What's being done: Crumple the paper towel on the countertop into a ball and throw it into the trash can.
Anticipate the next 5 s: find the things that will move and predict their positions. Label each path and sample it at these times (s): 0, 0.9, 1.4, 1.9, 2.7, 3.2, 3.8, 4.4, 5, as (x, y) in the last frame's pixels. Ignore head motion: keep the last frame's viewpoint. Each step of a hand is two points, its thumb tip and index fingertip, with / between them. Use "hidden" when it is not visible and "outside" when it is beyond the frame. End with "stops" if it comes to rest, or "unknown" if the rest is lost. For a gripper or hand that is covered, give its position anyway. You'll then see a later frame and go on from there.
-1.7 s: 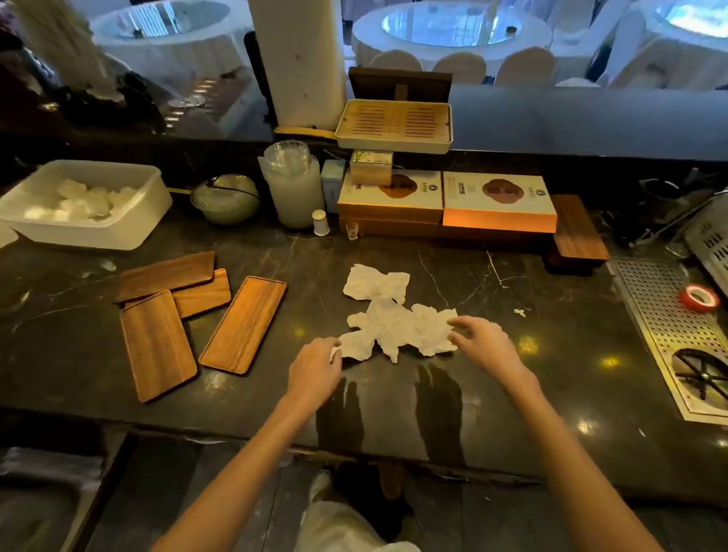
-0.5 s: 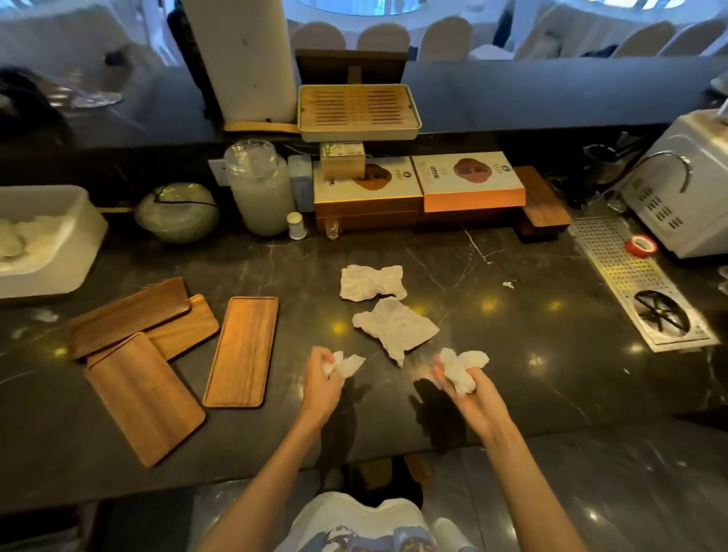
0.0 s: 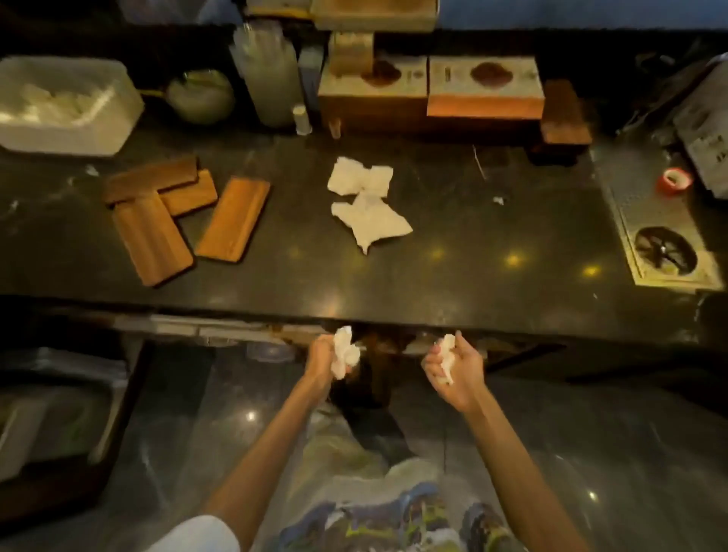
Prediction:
white paper towel: (345, 352) (328, 405) (343, 399) (356, 382) hidden hidden hidden hidden hidden
white paper towel: (447, 357) (378, 409) (387, 398) (382, 375) (375, 397) stops
white paper towel: (361, 179) (361, 179) (361, 179) (361, 179) (361, 179) (361, 179) (361, 179) (351, 178) (349, 200)
left hand: (340, 341)/(349, 344) (323, 394)/(329, 393) (347, 398)/(347, 396) (352, 383)/(350, 375) (329, 401)/(330, 396) (311, 410)/(310, 404) (321, 194)/(320, 210) (342, 201)/(346, 192) (373, 216)/(370, 205)
right hand: (448, 338)/(445, 346) (365, 405)/(368, 392) (368, 395)/(369, 396) (369, 383)/(367, 376) (357, 394)/(358, 387) (373, 409)/(371, 402) (411, 200)/(405, 190) (347, 156)/(351, 150) (368, 176)/(365, 170)

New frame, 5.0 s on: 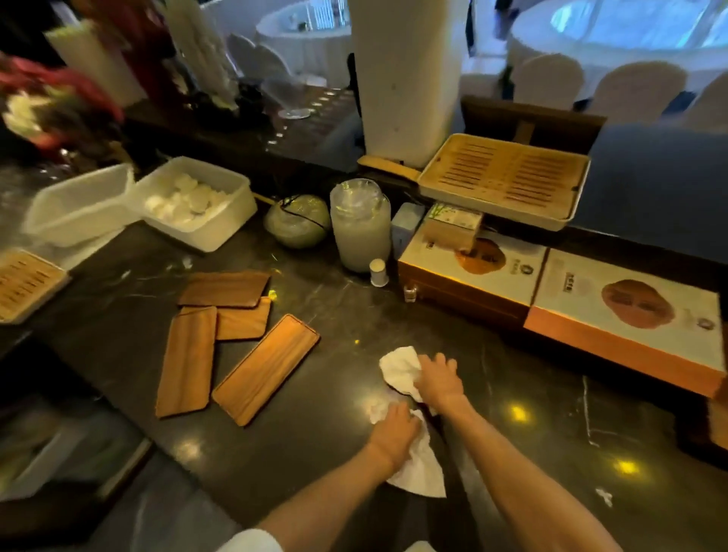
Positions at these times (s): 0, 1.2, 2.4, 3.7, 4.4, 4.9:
white paper towel: (416, 459) (405, 500) outside outside outside outside
white paper towel: (403, 370) (547, 491) outside hidden outside outside
left hand: (406, 443)/(411, 418) (410, 498)/(422, 507) outside outside outside outside
right hand: (422, 377)/(423, 362) (515, 534)/(527, 518) outside outside outside outside

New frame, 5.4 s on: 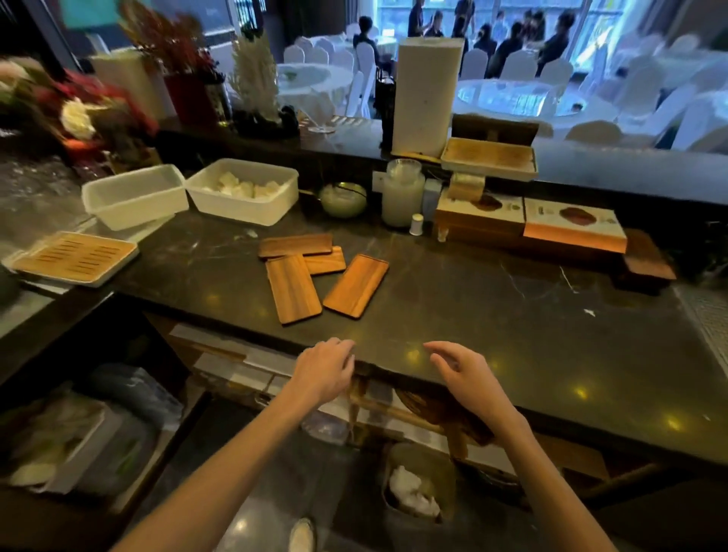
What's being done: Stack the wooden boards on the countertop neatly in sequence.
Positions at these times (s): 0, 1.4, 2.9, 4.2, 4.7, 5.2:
rectangular wooden board: (356, 286) (356, 286) (380, 324) (485, 340) (488, 337) (511, 341)
left hand: (354, 353)/(356, 342) (334, 273)/(333, 280) (332, 302)/(334, 299) (459, 321)/(455, 317) (416, 304)/(415, 303) (276, 271)/(275, 273)
right hand: (433, 358)/(422, 343) (374, 286)/(377, 289) (413, 334)/(416, 330) (542, 350)/(544, 344) (515, 323)/(517, 318) (339, 296)/(337, 294)

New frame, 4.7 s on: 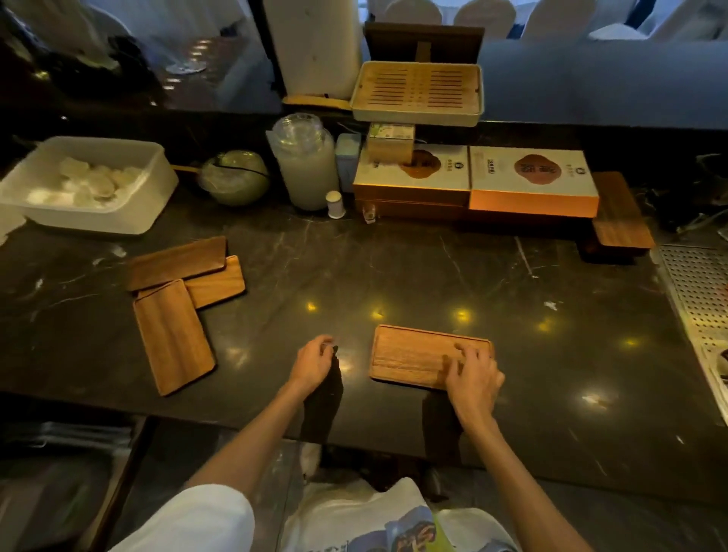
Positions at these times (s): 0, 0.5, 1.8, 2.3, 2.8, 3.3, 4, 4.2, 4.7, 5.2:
rectangular wooden board: (430, 357) (462, 359) stops
rectangular wooden board: (174, 336) (180, 337) (391, 357) (431, 359) (426, 358) (426, 360) (469, 355) stops
dark brown wooden board: (176, 263) (176, 263) (176, 263) (176, 263) (176, 263) (176, 263) (176, 263) (176, 263) (173, 262) (196, 237)
left hand: (329, 346)/(331, 339) (130, 334)/(135, 331) (316, 345)/(319, 340) (379, 355)/(383, 360) (380, 360)/(375, 353) (377, 361)/(373, 352) (244, 304)/(250, 304) (146, 281)/(156, 283) (115, 275)/(121, 276) (133, 225)/(139, 226)
right hand: (455, 360)/(458, 348) (225, 352)/(227, 344) (437, 359)/(451, 353) (496, 369)/(485, 359) (493, 362)/(492, 355) (494, 365)/(492, 357) (328, 296)/(337, 288) (236, 267)/(243, 266) (208, 248)/(215, 253) (248, 206)/(240, 220)

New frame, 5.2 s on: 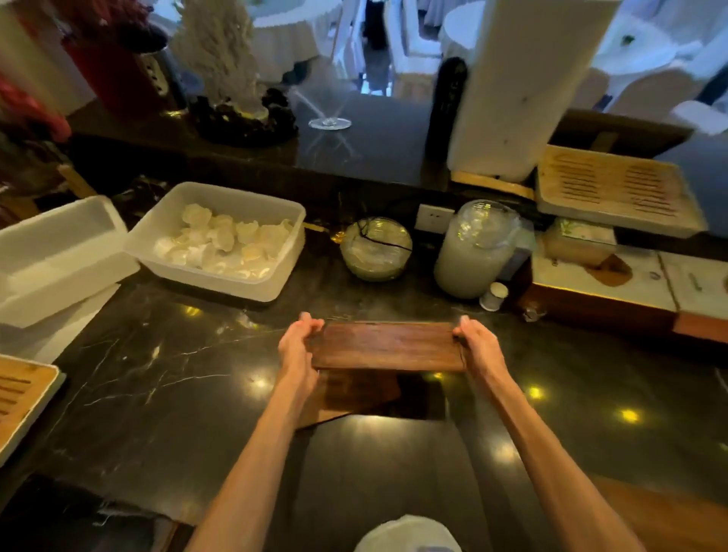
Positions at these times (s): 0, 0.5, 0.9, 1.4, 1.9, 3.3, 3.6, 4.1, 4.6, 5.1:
dark brown wooden board: (387, 346) (588, 502) (685, 547) (691, 550) outside hidden outside outside hidden hidden
light orange wooden board: (347, 393) (347, 393) (347, 393) (347, 393) (347, 393) (343, 391) (430, 409) (643, 509) (668, 542) (665, 541)
left hand: (311, 319)/(320, 323) (508, 470)/(500, 444) (615, 505)/(620, 497) (612, 512)/(596, 479) (623, 533)/(603, 495) (280, 409)/(284, 404) (362, 422)/(363, 409) (562, 490)/(569, 483) (594, 525)/(600, 523) (607, 523)/(588, 507)
right hand: (458, 319)/(450, 336) (683, 517)/(676, 495) outside outside outside (397, 390)/(397, 385) (494, 419)/(495, 409) outside outside outside

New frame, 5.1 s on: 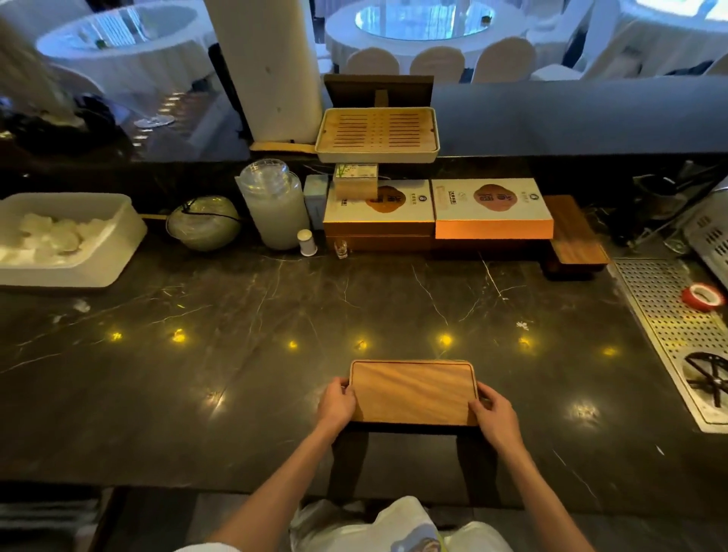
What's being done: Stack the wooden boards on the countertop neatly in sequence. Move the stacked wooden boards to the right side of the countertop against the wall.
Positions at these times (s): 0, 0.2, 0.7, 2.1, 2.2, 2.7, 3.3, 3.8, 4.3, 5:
light orange wooden board: (413, 393) (413, 393) (413, 384) (407, 384) (412, 386) (409, 390) (398, 387) (478, 401) (514, 440) outside
left hand: (351, 385)/(348, 380) (358, 385)/(350, 379) (368, 385)/(351, 365) (379, 388)/(376, 361) (375, 390)/(373, 364) (374, 397)/(370, 366) (376, 386)/(343, 357) (462, 395)/(428, 379) (479, 424)/(436, 409) outside/(556, 544)
right hand: (470, 398)/(476, 383) (471, 390)/(477, 380) (460, 376)/(472, 354) (438, 393)/(435, 361) (451, 394)/(449, 363) (439, 396)/(446, 339) (397, 391)/(405, 365) (487, 347)/(481, 353) (492, 426)/(494, 405) outside

